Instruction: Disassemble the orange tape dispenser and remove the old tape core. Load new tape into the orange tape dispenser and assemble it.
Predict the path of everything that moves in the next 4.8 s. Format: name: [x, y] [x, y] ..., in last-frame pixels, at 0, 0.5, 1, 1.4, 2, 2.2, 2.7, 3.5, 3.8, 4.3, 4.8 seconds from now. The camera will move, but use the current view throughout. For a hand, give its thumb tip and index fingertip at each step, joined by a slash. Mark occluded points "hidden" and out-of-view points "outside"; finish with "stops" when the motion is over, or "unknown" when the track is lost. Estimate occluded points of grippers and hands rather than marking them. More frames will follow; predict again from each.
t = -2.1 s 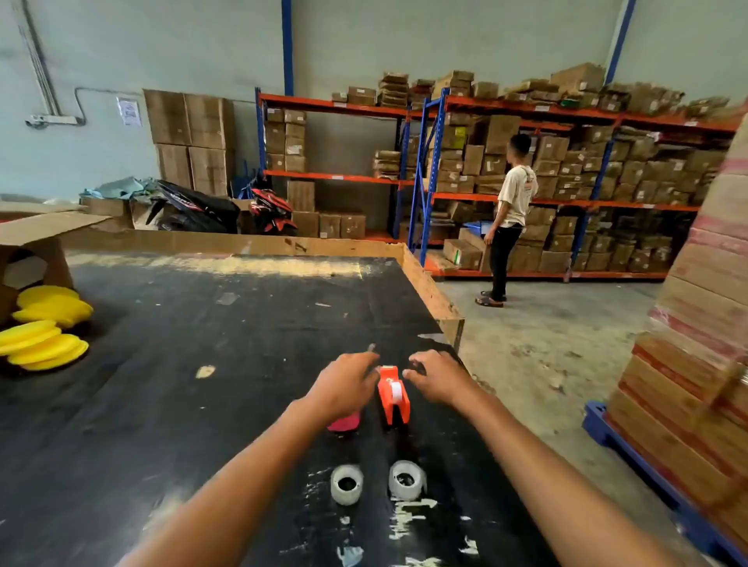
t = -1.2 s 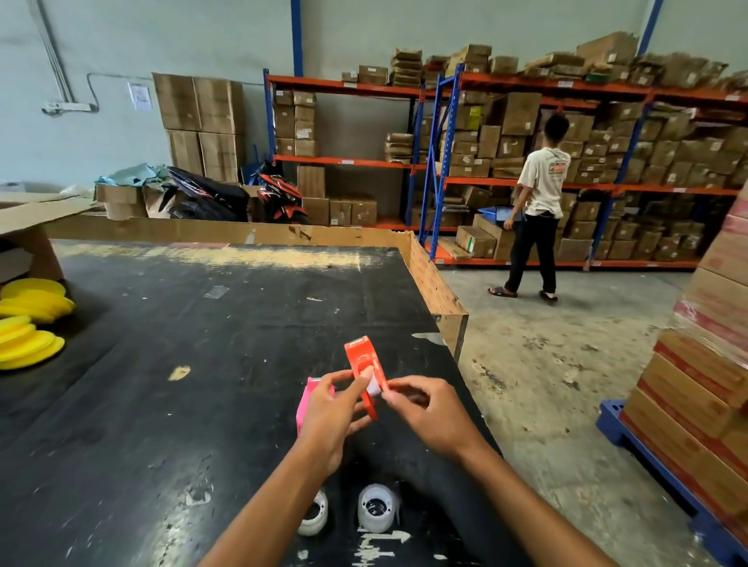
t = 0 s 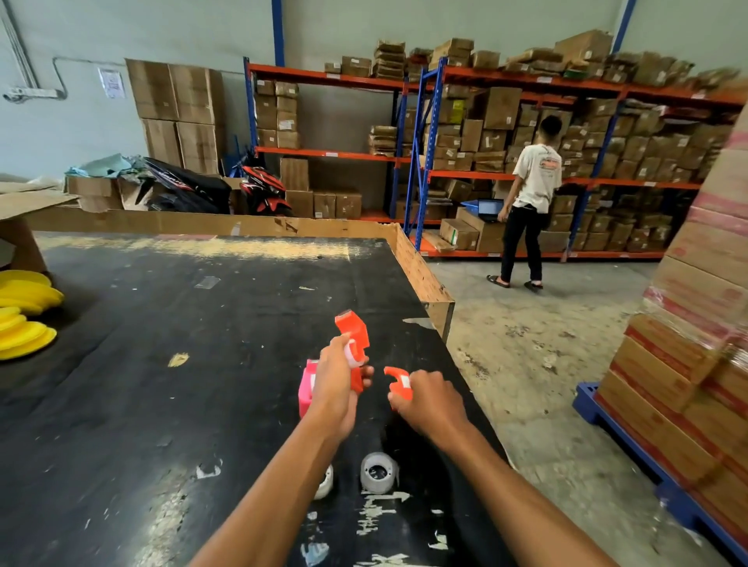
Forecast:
orange tape dispenser body: [354, 348] [334, 372] [318, 397] [327, 407] [308, 416] [303, 421] [298, 432] [305, 426] [296, 423] [310, 415] [300, 409]
orange dispenser side cover: [399, 382] [390, 397] [379, 419] [379, 419] [379, 419] [379, 419] [384, 409] [390, 398] [357, 394] [320, 403] [307, 402]
white empty tape core: [352, 354] [331, 382] [394, 442] [430, 497] stops
clear tape roll: [378, 472] [378, 472] [378, 472] [378, 472] [326, 414] [317, 426] [298, 424] [298, 433] [300, 438] [311, 429] [303, 418]
left hand: [352, 338]/[364, 341] [331, 360]/[345, 366] [307, 380]/[322, 397] [316, 388]/[338, 398] [304, 394]/[323, 418] [300, 395]/[321, 421] [283, 383]/[329, 414] [296, 408]/[313, 422] [295, 406]/[313, 408] [302, 399]/[322, 391] [295, 385]/[315, 383]
right hand: [393, 389]/[406, 389] [342, 371]/[341, 362] [381, 447]/[390, 439] [386, 479]/[402, 441] [326, 442]/[325, 389] [323, 448]/[310, 395] [302, 457]/[290, 404] [389, 402]/[406, 406] [350, 398]/[358, 395] [316, 413]/[325, 394] [304, 416]/[311, 387]

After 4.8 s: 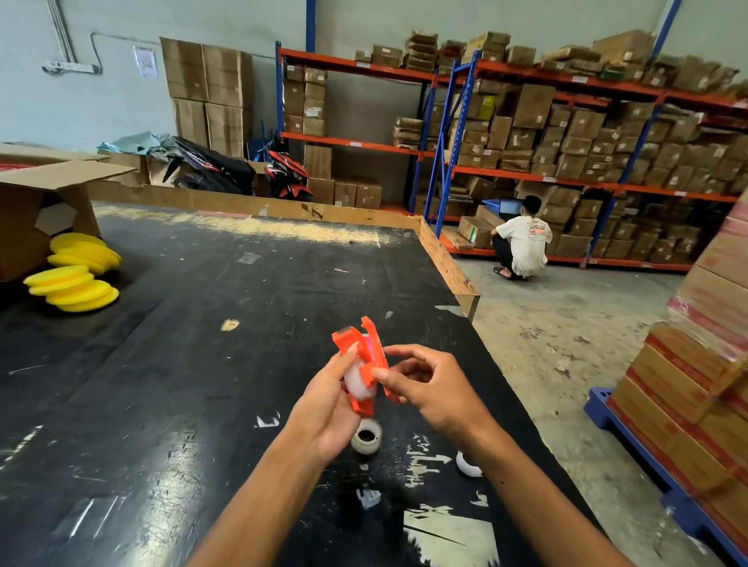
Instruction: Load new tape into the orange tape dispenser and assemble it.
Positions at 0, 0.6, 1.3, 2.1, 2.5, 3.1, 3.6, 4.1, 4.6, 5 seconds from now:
orange tape dispenser body: [356, 372] [360, 359] [365, 332] [398, 338] [407, 326] [425, 333] [440, 338] stops
orange dispenser side cover: [379, 359] [380, 359] [383, 335] [409, 354] [416, 346] [428, 356] [441, 357] stops
clear tape roll: [359, 380] [365, 372] [370, 344] [399, 352] [407, 341] [418, 347] [430, 356] stops
left hand: [356, 348]/[369, 351] [365, 339]/[385, 340] [362, 308]/[393, 317] [386, 320]/[389, 301] [393, 312]/[394, 291] [415, 313]/[437, 311] [446, 337]/[439, 310] [438, 341]/[444, 317] stops
right hand: [372, 372]/[375, 350] [370, 375]/[369, 359] [383, 348]/[379, 320] [399, 327]/[389, 325] [403, 321]/[405, 323] [420, 324]/[415, 324] [434, 315]/[435, 312] [438, 306]/[440, 306] [437, 309]/[436, 323] [439, 310]/[437, 329]

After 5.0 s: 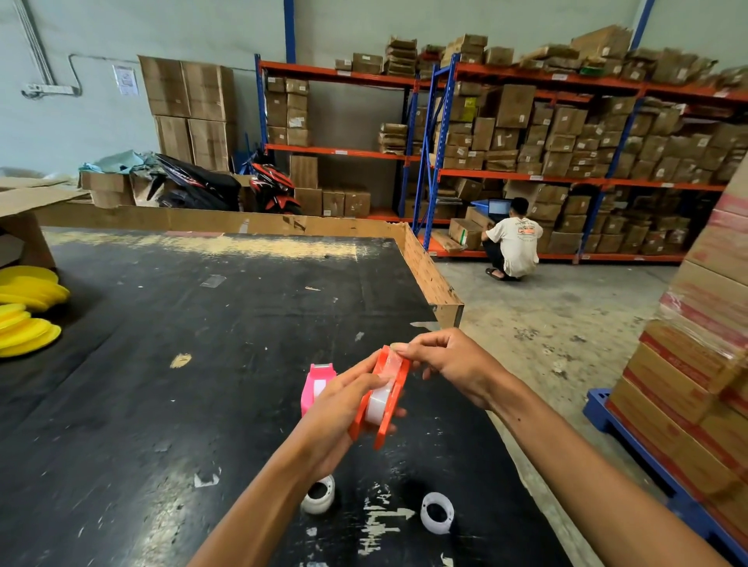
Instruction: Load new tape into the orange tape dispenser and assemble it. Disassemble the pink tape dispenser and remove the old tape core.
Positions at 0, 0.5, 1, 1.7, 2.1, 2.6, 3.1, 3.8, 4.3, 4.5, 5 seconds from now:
orange tape dispenser body: [379, 393] [391, 383] [402, 378] [395, 383] [396, 386] [380, 387] stops
orange dispenser side cover: [394, 400] [408, 387] [419, 385] [412, 387] [411, 392] hidden hidden [386, 411] stops
pink tape dispenser: [317, 389] [317, 389] [317, 389] [317, 389] [317, 389] [317, 398] [314, 397] [312, 396] [294, 415] stops
white empty tape core: [319, 387] [319, 387] [319, 387] [319, 387] [319, 388] [320, 390] [317, 389] [327, 377] [319, 373] [314, 371] [297, 385]
clear tape roll: [379, 401] [395, 382] [405, 379] [395, 382] stops
small clear plastic spindle: hidden hidden hidden hidden hidden hidden hidden [329, 377] [320, 374] [316, 370] [296, 385]
left hand: [389, 378]/[398, 350] [388, 359]/[395, 364] [392, 378]/[407, 386] [380, 389]/[402, 387] [357, 377]/[372, 375] [325, 424]/[326, 388] [335, 416]/[321, 394] [332, 419]/[316, 394] [313, 368]/[327, 374] [309, 364]/[321, 361] [294, 381]/[317, 377]
right hand: [393, 343]/[392, 364] [410, 357]/[405, 366] [396, 391]/[396, 380] [389, 391]/[387, 386] [396, 361]/[396, 358] [323, 399]/[320, 395] [327, 396]/[331, 390] [320, 393]/[329, 380] [310, 390]/[309, 358] [307, 383]/[307, 345] [292, 403]/[301, 365]

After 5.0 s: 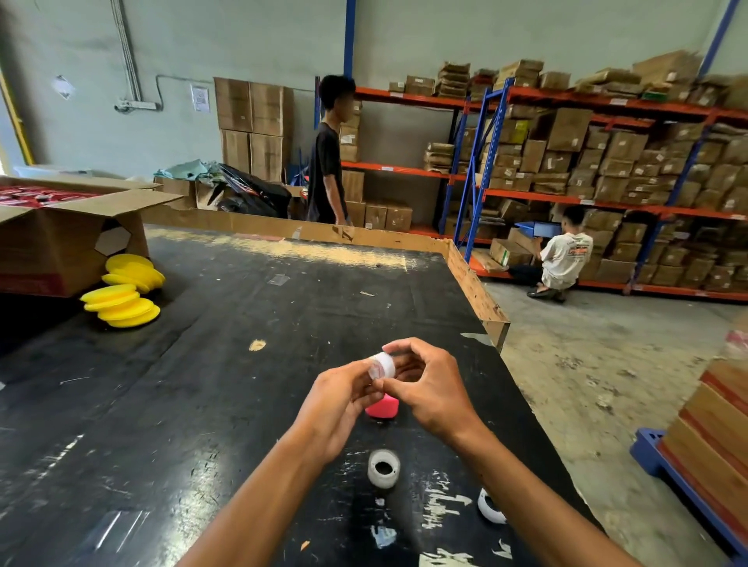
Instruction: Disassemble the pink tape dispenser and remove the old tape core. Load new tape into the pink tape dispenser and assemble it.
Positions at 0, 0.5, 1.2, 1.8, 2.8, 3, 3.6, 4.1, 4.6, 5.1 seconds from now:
white empty tape core: [382, 367] [375, 381] [417, 491] [426, 488] stops
clear tape roll: [383, 468] [383, 468] [383, 468] [363, 423] [363, 405] [365, 400] [367, 397] [381, 391] [399, 374] [391, 369]
small clear plastic spindle: [376, 369] [362, 390] [363, 415] [337, 422] [352, 405] [354, 400] [356, 398] [372, 391] hidden hidden
left hand: [375, 366]/[394, 364] [362, 374]/[375, 386] [364, 412]/[368, 408] [333, 419]/[338, 414] [353, 404]/[361, 398] [354, 398]/[365, 390] [357, 397]/[369, 394] [370, 391]/[385, 386] [375, 376]/[382, 368] [370, 390]/[376, 377]
right hand: [373, 384]/[381, 353] [363, 397]/[367, 366] [413, 501]/[402, 478] [359, 444]/[358, 413] [359, 427]/[372, 356] [360, 421]/[376, 348] [362, 417]/[378, 350] [377, 410]/[378, 366] [388, 384]/[390, 364] [387, 382]/[384, 360]

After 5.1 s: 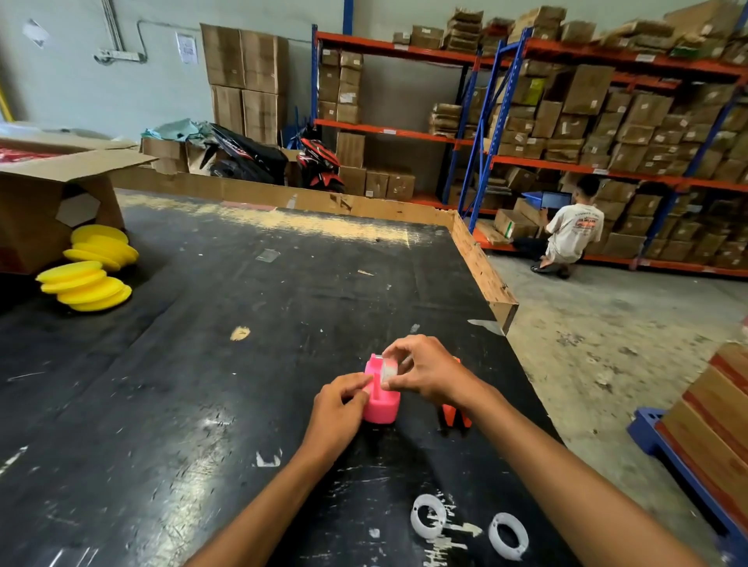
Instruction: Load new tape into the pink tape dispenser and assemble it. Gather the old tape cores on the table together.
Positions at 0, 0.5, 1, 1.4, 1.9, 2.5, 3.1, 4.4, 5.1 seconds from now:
clear tape roll: [389, 371] [382, 381] [381, 383] [380, 386] [381, 387] [381, 383] [382, 383] [392, 385] [394, 384]
left hand: [365, 392]/[372, 376] [365, 389]/[365, 374] [365, 387]/[366, 373] [366, 388]/[368, 373] [365, 388]/[365, 373] [366, 388]/[366, 373] [367, 386]/[366, 371] [379, 397]/[383, 380] [396, 426]/[396, 409]
right hand: [384, 385]/[382, 358] [379, 393]/[374, 358] [384, 390]/[361, 324] [380, 375]/[374, 345] [379, 377]/[375, 367] [383, 356]/[377, 354] [382, 353]/[376, 354] [408, 386]/[405, 397] [449, 420]/[442, 417]

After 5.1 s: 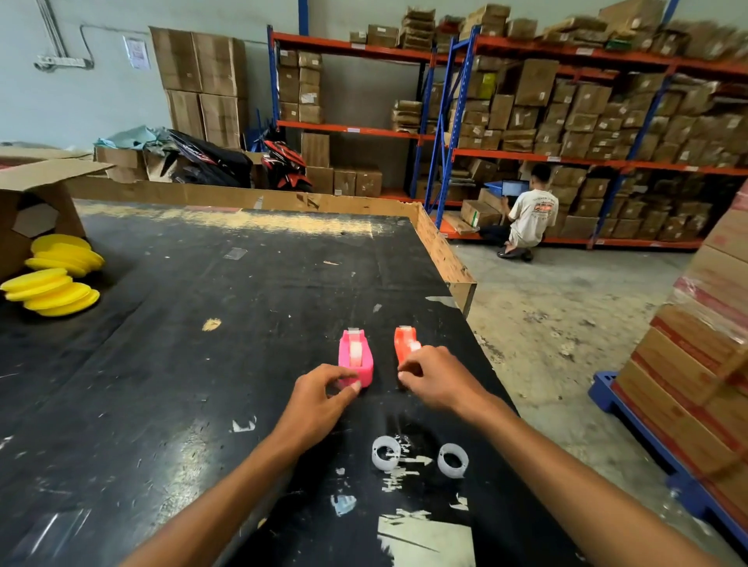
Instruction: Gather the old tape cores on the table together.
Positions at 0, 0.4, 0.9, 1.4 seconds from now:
white empty tape core: [452, 461] [452, 457] [340, 406] [294, 387]
white empty tape core: [386, 452] [386, 452] [281, 413] [246, 390]
left hand: [357, 385]/[357, 372] [404, 464]/[400, 428] [294, 419]/[288, 399] [252, 391]/[249, 366]
right hand: [402, 375]/[397, 375] [446, 476]/[446, 447] [330, 420]/[341, 410] [289, 390]/[300, 386]

